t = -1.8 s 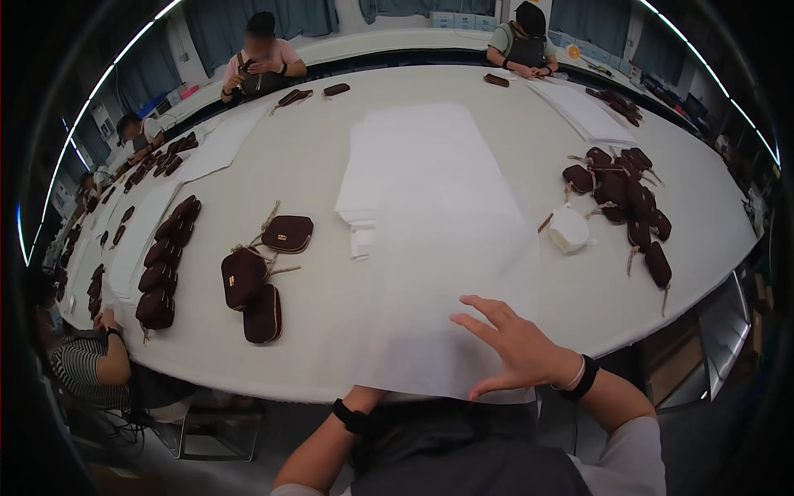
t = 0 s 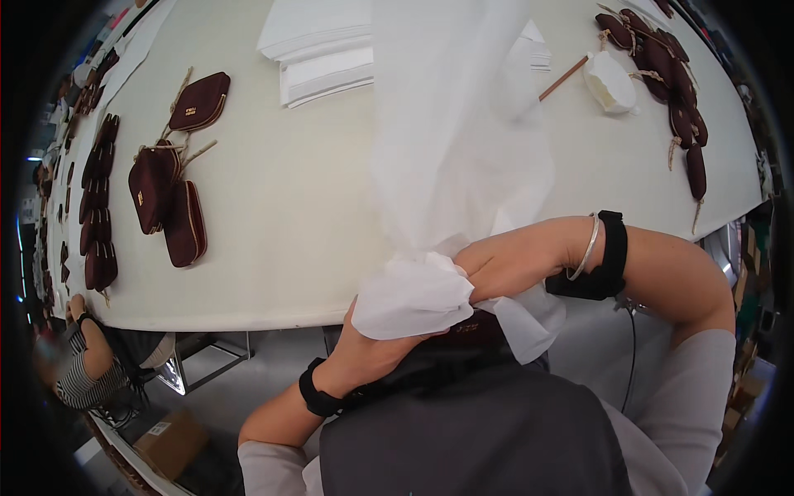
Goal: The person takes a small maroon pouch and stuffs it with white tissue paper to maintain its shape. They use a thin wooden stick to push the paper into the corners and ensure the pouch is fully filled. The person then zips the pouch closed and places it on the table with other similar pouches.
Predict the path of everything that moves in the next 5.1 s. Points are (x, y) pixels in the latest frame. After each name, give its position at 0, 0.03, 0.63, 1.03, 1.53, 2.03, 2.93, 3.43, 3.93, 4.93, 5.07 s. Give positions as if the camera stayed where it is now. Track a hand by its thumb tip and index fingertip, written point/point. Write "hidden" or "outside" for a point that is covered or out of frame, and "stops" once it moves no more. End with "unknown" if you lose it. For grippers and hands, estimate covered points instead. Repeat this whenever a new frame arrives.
maroon zip pouch: (469, 332) (471, 336) (415, 346) (434, 354) (458, 363) (456, 368) (409, 257) (428, 291) (402, 273) (377, 251) (376, 227)
white tissue paper sheet: (457, 186) (456, 188) (477, 226) (444, 217) (457, 215) (415, 224) (515, 118) (599, 145) (565, 147) (523, 168) (534, 162)
left hand: (438, 333)/(438, 296) (439, 338)/(442, 301) (427, 341)/(440, 329) (430, 347)/(435, 314) (445, 359)/(443, 342) (438, 371)/(441, 353) (349, 270)/(367, 187) (441, 305)/(430, 229) (418, 294)/(365, 199) (382, 238)/(351, 173) (362, 230)/(346, 178)
right hand: (449, 306)/(456, 322) (452, 309)/(459, 324) (457, 317)/(472, 336) (475, 332)/(440, 297) (472, 345)/(464, 358) (477, 363)/(443, 339) (451, 304)/(401, 238) (459, 366)/(411, 285) (421, 332)/(379, 254) (407, 283)/(375, 237) (433, 280)/(413, 206)

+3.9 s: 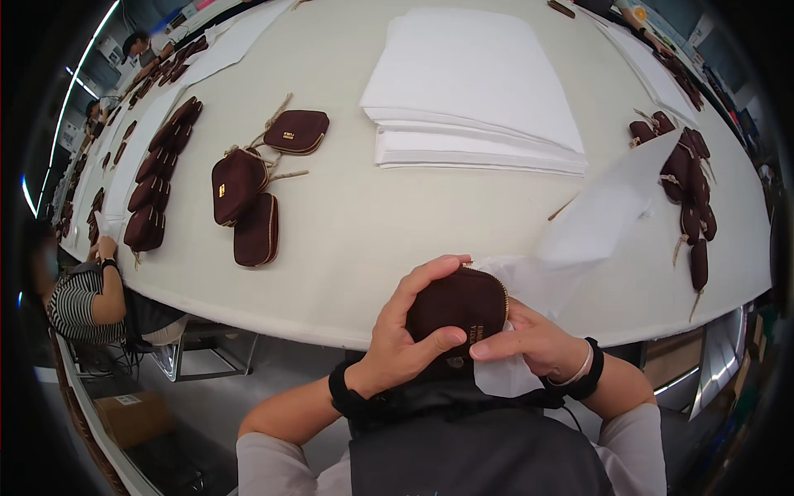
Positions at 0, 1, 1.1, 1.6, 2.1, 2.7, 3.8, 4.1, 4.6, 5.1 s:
maroon zip pouch: (459, 312) (434, 297) (435, 280) (454, 296) (461, 269) (438, 287) (432, 282) stops
white tissue paper sheet: (583, 242) (552, 254) (560, 250) (568, 278) (586, 270) (547, 264) (529, 267) (525, 272) (509, 279) (500, 327)
left hand: (467, 329)/(444, 255) (443, 287)/(425, 233) (427, 279)/(417, 236) (460, 312)/(450, 254) (450, 267)/(434, 220) (463, 347)/(456, 260) (455, 342)/(443, 239) (446, 338)/(438, 235) (449, 347)/(440, 243) (451, 314)/(436, 231)
right hand: (465, 356)/(436, 299) (458, 322)/(436, 286) (476, 324)/(471, 268) (453, 356)/(442, 338) (461, 346)/(449, 315) (436, 357)/(426, 312) (493, 343)/(488, 318) (457, 335)/(444, 317) (434, 332)/(431, 314) (480, 287)/(473, 268)

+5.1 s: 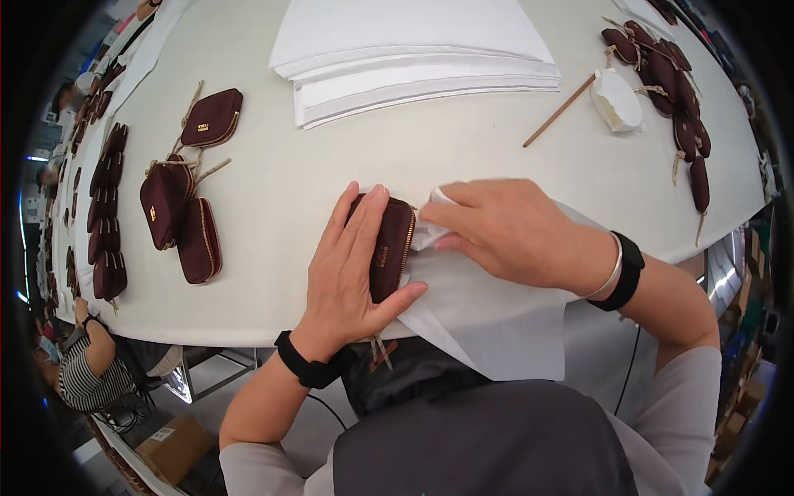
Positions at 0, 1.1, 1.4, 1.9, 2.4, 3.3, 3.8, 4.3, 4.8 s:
maroon zip pouch: (386, 249) (373, 243) (420, 256) (441, 285) (466, 309) (448, 326) (438, 335) (501, 343) (481, 348)
white tissue paper sheet: (486, 291) (478, 258) (503, 244) (507, 195) (455, 192) (506, 290) (496, 266) (491, 279) (433, 267)
left hand: (424, 284)/(384, 189) (435, 297)/(382, 190) (418, 281)/(390, 213) (424, 300)/(407, 242) (441, 324)/(423, 272) (441, 316)/(429, 333) (438, 314)/(440, 316) (445, 376)/(444, 329) (442, 367)/(435, 363)
right hand: (453, 246)/(440, 224) (382, 207)/(364, 185) (421, 176)/(376, 140) (495, 320)/(494, 280) (505, 298)/(493, 269) (526, 339)/(511, 326) (533, 313)/(533, 312) (539, 349)/(521, 349) (546, 334)/(509, 326)

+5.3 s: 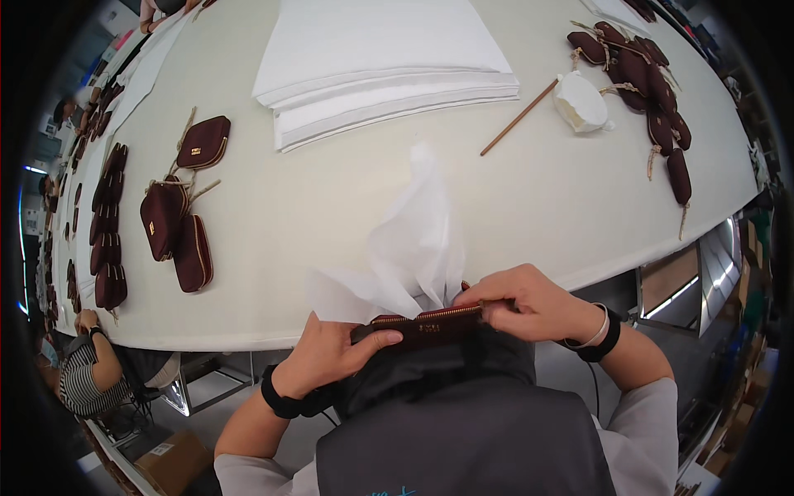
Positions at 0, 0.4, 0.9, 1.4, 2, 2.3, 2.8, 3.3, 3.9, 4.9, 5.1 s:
maroon zip pouch: (426, 330) (424, 326) (434, 360) (433, 367) (437, 377) (435, 366) (425, 332) (429, 331) (413, 330) (405, 284) (409, 285)
white tissue paper sheet: (403, 254) (401, 257) (433, 300) (440, 318) (425, 333) (425, 323) (421, 282) (427, 298) (426, 308) hidden hidden
left hand: (400, 336)/(389, 308) (397, 332)/(388, 306) (399, 361)/(398, 347) (388, 329)/(406, 313) (406, 403)/(407, 382) (415, 387)/(407, 365) (404, 346)/(399, 327) (408, 341)/(401, 321) (402, 316)/(395, 304) (372, 250)/(366, 252) (386, 253)/(382, 244)
right hand: (491, 315)/(458, 306) (445, 275)/(430, 242) (500, 363)/(472, 349) (478, 377)/(465, 360) (481, 382)/(469, 367) (475, 372)/(476, 357) (454, 309)/(440, 245) (445, 316)/(433, 297) (423, 318)/(417, 313) (439, 275)/(429, 277) (446, 266)/(432, 270)

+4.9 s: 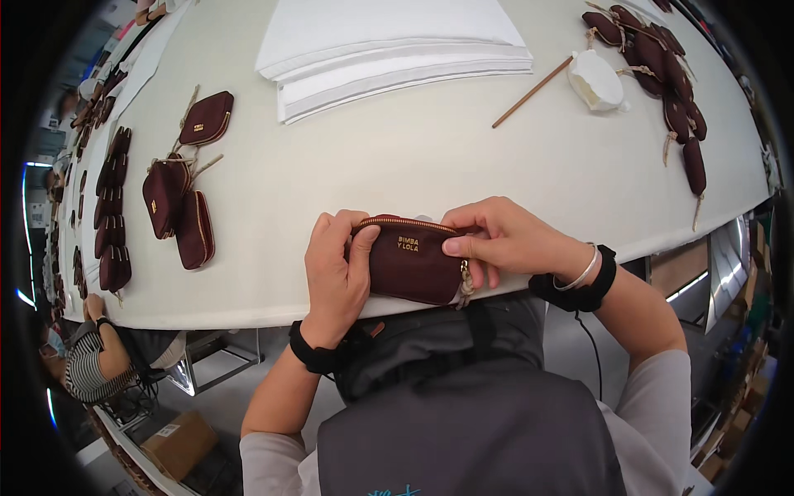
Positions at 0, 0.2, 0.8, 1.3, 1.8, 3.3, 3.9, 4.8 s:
maroon zip pouch: (411, 260) (415, 261) (418, 264) (396, 244) (388, 234) (321, 208) (331, 233) (342, 235)
thin wooden stick: (532, 92) (532, 92) (532, 92) (532, 92) (532, 92) (457, 162) (400, 278) (370, 285)
left hand: (377, 224)/(371, 226) (392, 227)/(388, 218) (398, 230)/(395, 229) (376, 180)/(387, 212) (337, 153)/(364, 173) (310, 228)/(294, 176) (308, 236)/(297, 187) (352, 248)/(293, 203)
right hand: (446, 251)/(436, 253) (454, 242)/(439, 247) (447, 249)/(443, 248) (423, 210)/(422, 223) (427, 199)/(419, 199) (508, 204)/(490, 196) (464, 275)/(441, 266) (434, 279)/(403, 262)

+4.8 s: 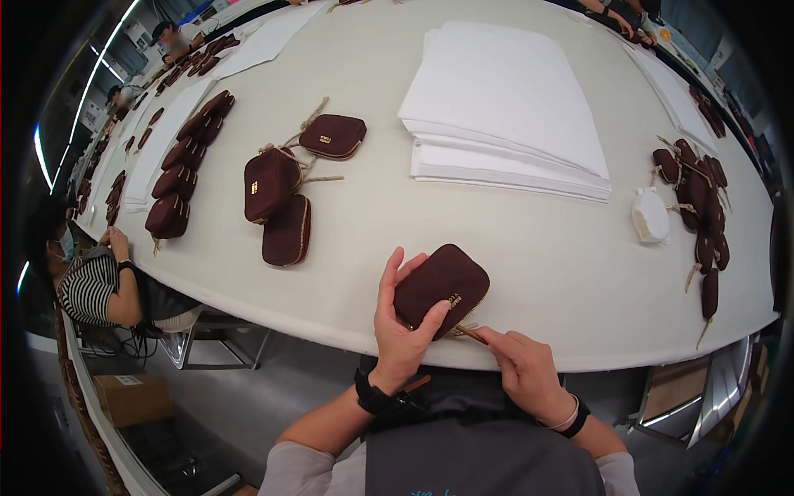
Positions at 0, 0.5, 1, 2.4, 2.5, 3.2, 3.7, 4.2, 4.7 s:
maroon zip pouch: (442, 291) (435, 284) (425, 286) (440, 301) (440, 300) (441, 303) (443, 303) (450, 300) (482, 362)
thin wooden stick: (479, 337) (492, 326) (506, 324) (658, 232) stops
white tissue paper sheet: hidden hidden hidden (513, 82) (513, 82) (503, 81) (511, 78) (508, 92) (497, 226)
left hand: (447, 305)/(406, 250) (436, 289)/(411, 253) (429, 300)/(389, 253) (431, 301)/(423, 263) (433, 300)/(425, 263) (431, 301)/(425, 267) (433, 299)/(427, 265) (425, 283)/(430, 265) (464, 350)/(461, 339)
right hand: (497, 348)/(480, 328) (536, 349)/(516, 330) (537, 344)/(524, 327) (540, 147)/(525, 138) (534, 144)/(519, 137) (519, 132)/(511, 116) (524, 144)/(511, 127) (536, 131)/(532, 135) (504, 310)/(507, 311)

